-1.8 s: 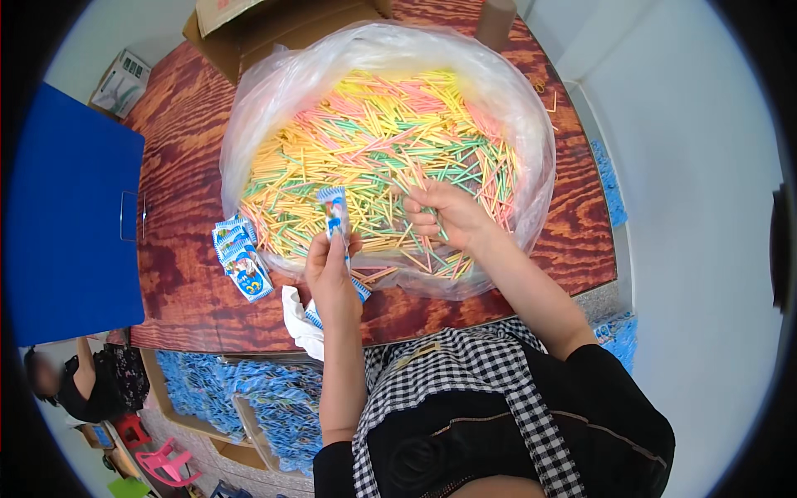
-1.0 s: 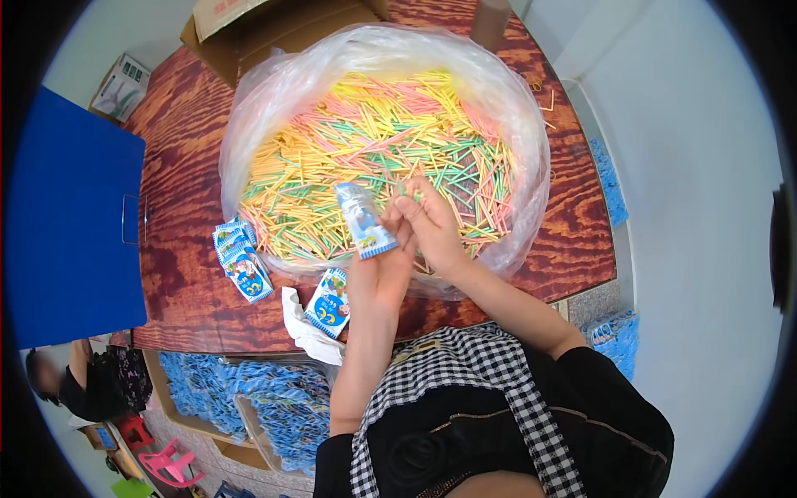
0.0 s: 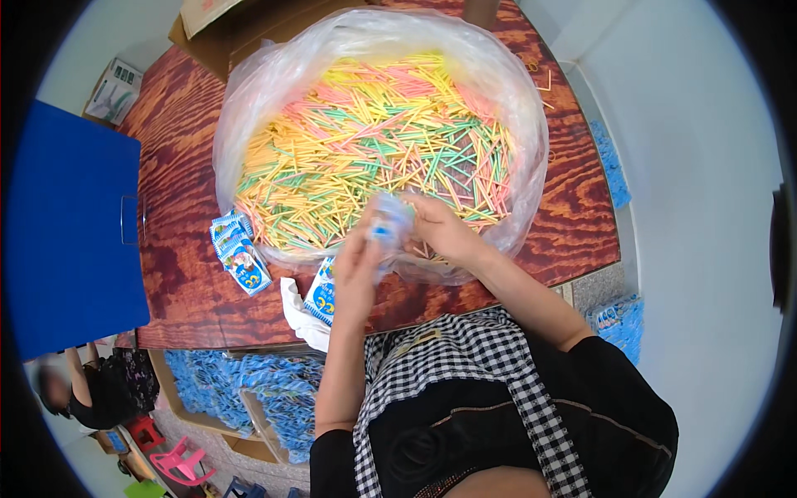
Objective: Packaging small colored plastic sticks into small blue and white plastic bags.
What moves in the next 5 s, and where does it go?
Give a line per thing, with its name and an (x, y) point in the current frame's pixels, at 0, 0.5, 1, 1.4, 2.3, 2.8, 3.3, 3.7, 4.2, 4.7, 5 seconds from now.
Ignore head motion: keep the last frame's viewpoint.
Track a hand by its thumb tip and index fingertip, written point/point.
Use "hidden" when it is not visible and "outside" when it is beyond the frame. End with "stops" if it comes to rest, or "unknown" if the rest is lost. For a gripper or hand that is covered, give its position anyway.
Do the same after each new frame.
small blue and white plastic bag: (387, 227) (362, 233) (308, 256) (319, 268) (329, 267) (373, 276) (389, 272) (383, 271) (374, 277) (384, 267) (380, 267)
bunch of yellow and green sticks: (401, 212) (400, 227) (400, 235) (400, 241) (401, 243) (398, 263) (393, 270) (394, 265) (395, 258) (395, 252) (387, 247)
left hand: (378, 237)/(383, 229) (360, 238)/(376, 234) (313, 269)/(317, 263) (314, 271)/(316, 267) (318, 276)/(322, 271) (347, 280)/(353, 268) (370, 273)/(375, 260) (377, 258)/(377, 252) (393, 273)/(389, 264) (376, 257)/(374, 249) (371, 255)/(366, 246)
right hand: (398, 228)/(390, 218) (388, 232)/(386, 231) (389, 241)/(383, 237) (388, 247)/(382, 244) (388, 250)/(383, 246) (406, 272)/(379, 246) (391, 295)/(352, 234) (369, 250)/(372, 210) (362, 264)/(363, 223) (396, 208)/(393, 196) (417, 204)/(425, 199)

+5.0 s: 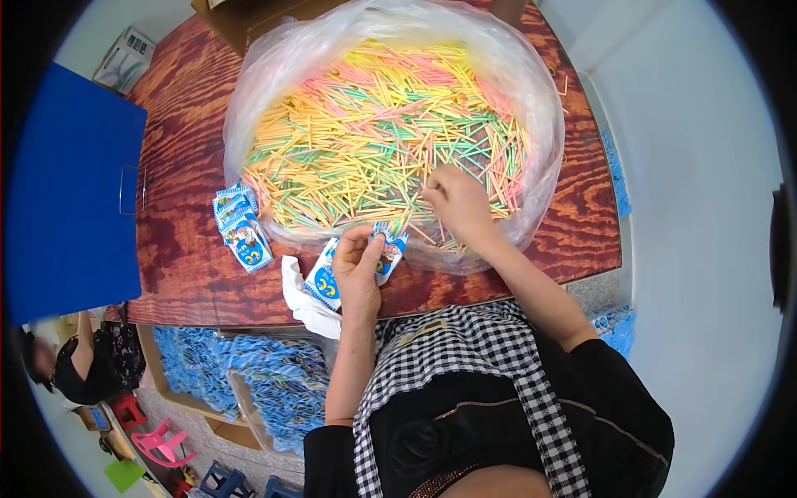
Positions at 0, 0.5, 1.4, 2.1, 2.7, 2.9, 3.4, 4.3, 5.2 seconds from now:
small blue and white plastic bag: (387, 251) (389, 252) (417, 249) (399, 259) (405, 268) (407, 258) (402, 262) (398, 281) (398, 290)
bunch of yellow and green sticks: (396, 232) hidden hidden (404, 259) (404, 260) (404, 260) (403, 261) (398, 284) hidden
left hand: (379, 239)/(374, 229) (379, 239)/(372, 231) (417, 251)/(409, 236) (402, 269)/(391, 239) (396, 275)/(396, 260) (402, 280)/(396, 262) (395, 275)/(396, 256) (391, 280)/(390, 266) (389, 286)/(388, 271)
right hand: (427, 192)/(435, 188) (401, 219)/(406, 212) (444, 224)/(445, 216) (422, 258)/(415, 245) (437, 259)/(435, 253) (445, 240)/(445, 236) (428, 270)/(423, 257) (442, 211)/(446, 205) (455, 316)/(449, 301)

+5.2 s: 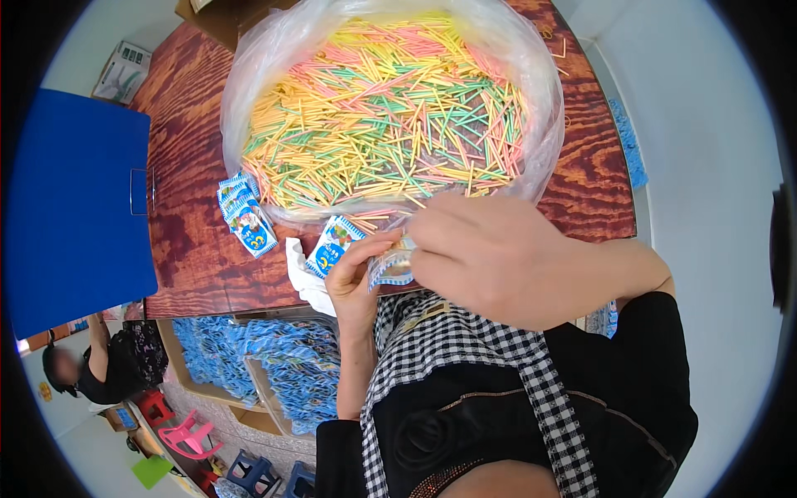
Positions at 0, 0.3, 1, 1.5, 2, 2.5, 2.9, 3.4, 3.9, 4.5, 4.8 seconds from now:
small blue and white plastic bag: (394, 264) (392, 267) (387, 274) (248, 237) (255, 228) (254, 227) (256, 239) stops
small blue and white plastic bag: (334, 248) (334, 248) (334, 248) (334, 248) (334, 248) (334, 248) (334, 245) (338, 236) (385, 220) (467, 226) (491, 173)
left hand: (388, 262)/(385, 246) (388, 263)/(380, 243) (389, 273)/(384, 253) (241, 239)/(234, 234) (283, 223)/(224, 228) (276, 218)/(223, 221) (278, 243)/(241, 238) (341, 249)/(326, 236) (372, 226)/(372, 232) (450, 226)/(451, 222) (478, 175)/(481, 171)
right hand: (440, 288)/(432, 271) (403, 275)/(388, 263) (399, 274)/(384, 265) (362, 235)/(370, 220) (253, 202)/(244, 186) (273, 200)/(274, 192) (346, 232)/(355, 220) (352, 230)/(348, 220) (379, 204)/(392, 200) (514, 94)/(531, 71) (453, 101)/(457, 98)

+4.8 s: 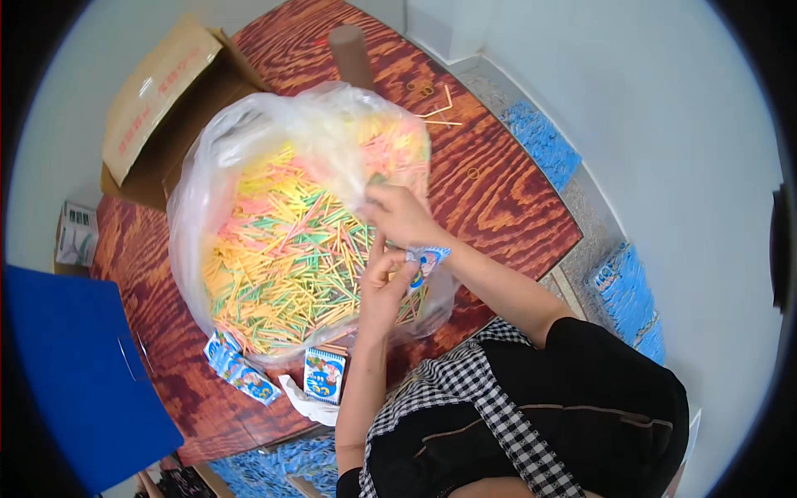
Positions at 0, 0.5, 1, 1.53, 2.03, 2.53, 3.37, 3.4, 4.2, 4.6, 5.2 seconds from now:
small blue and white plastic bag: (422, 265) (400, 224) (399, 294) (428, 304) (482, 264) (315, 209) (349, 318) (350, 319) (362, 314) (363, 313) (335, 315)
large clear plastic bag of colored sticks: (311, 227) (304, 220) (291, 232) (294, 229) (320, 230) (330, 223) (322, 233) stops
left hand: (414, 267)/(415, 261) (388, 232)/(391, 231) (385, 293)/(387, 289) (406, 302)/(405, 296) (470, 255)/(473, 245) (306, 214)/(308, 212) (343, 320)/(341, 321) (343, 322)/(342, 323) (351, 323)/(349, 320) (352, 321)/(351, 320) (330, 323)/(332, 319)
right hand: (366, 207)/(370, 201) (407, 129)/(404, 124) (305, 179)/(307, 184) (332, 143)/(316, 144) (403, 233)/(380, 221) (347, 160)/(337, 145) (349, 290)/(352, 284) (349, 290)/(353, 284) (379, 250)/(378, 244) (391, 216)/(374, 210) (358, 224)/(353, 218)

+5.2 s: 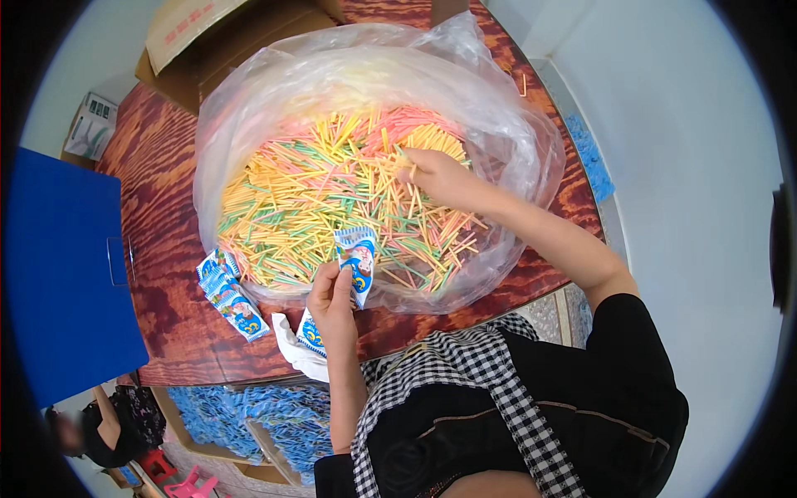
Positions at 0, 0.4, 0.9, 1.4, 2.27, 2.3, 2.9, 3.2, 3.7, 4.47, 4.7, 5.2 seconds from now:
small blue and white plastic bag: (356, 264) (322, 245) (337, 234) (353, 216) (340, 253) (339, 253) (313, 278) (309, 289) (411, 293) (391, 297) (390, 301) (427, 309)
bunch of mostly yellow sticks: (403, 167) (384, 190) (372, 198) (380, 231) (380, 237) (380, 237) (381, 248) (381, 252) (393, 236) (435, 213) (419, 236) (401, 253)
left hand: (346, 271)/(348, 268) (321, 253)/(331, 242) (331, 237)/(340, 225) (343, 234)/(349, 225) (334, 257)/(352, 247) (333, 258)/(350, 251) (309, 288)/(324, 278) (307, 296)/(318, 286) (384, 294)/(381, 293) (372, 298)/(374, 291) (372, 303)/(372, 297) (399, 314)/(397, 309)
right hand: (405, 178)/(399, 169) (374, 177)/(363, 180) (362, 203)/(358, 199) (364, 246)/(368, 245) (362, 245)/(361, 242) (362, 246)/(361, 243) (365, 258)/(356, 259) (364, 261)/(357, 262) (381, 250)/(374, 243) (415, 224)/(404, 227) (398, 247)/(389, 255) (385, 264)/(373, 263)

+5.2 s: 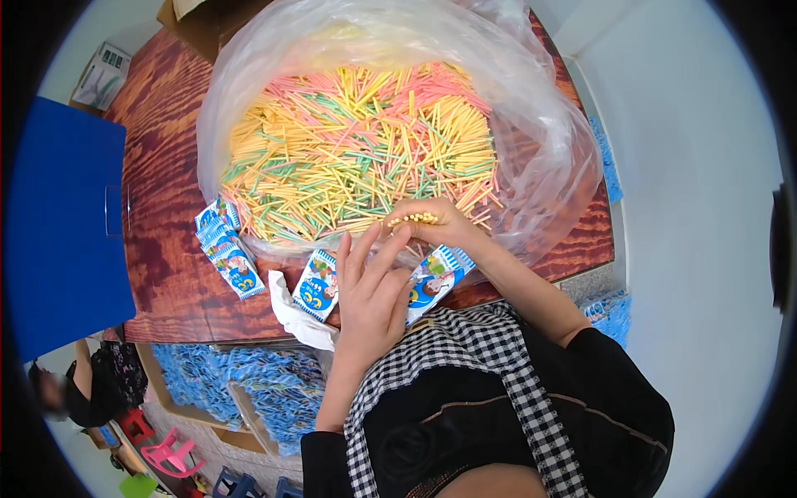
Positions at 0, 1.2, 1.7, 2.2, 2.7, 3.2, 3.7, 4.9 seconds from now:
small blue and white plastic bag: (436, 279) (422, 285) (367, 266) (375, 269) (384, 271) (384, 271) (384, 272) (347, 260)
bunch of mostly yellow sticks: (413, 219) (396, 234) (406, 235) (404, 245) (407, 248) (403, 247) (394, 257) hidden
left hand: (406, 281)/(405, 274) (394, 284)/(393, 283) (345, 268)/(345, 261) (359, 266)/(361, 258) (359, 271)/(365, 259) (360, 269)/(365, 259) (370, 268)/(373, 257) (336, 252)/(340, 243)
right hand: (396, 228)/(383, 226) (388, 249)/(370, 233) (405, 251)/(401, 236) (419, 251)/(413, 235) (424, 257)/(416, 247) (425, 264)/(413, 250) (430, 266)/(416, 246) (357, 266)/(351, 249)

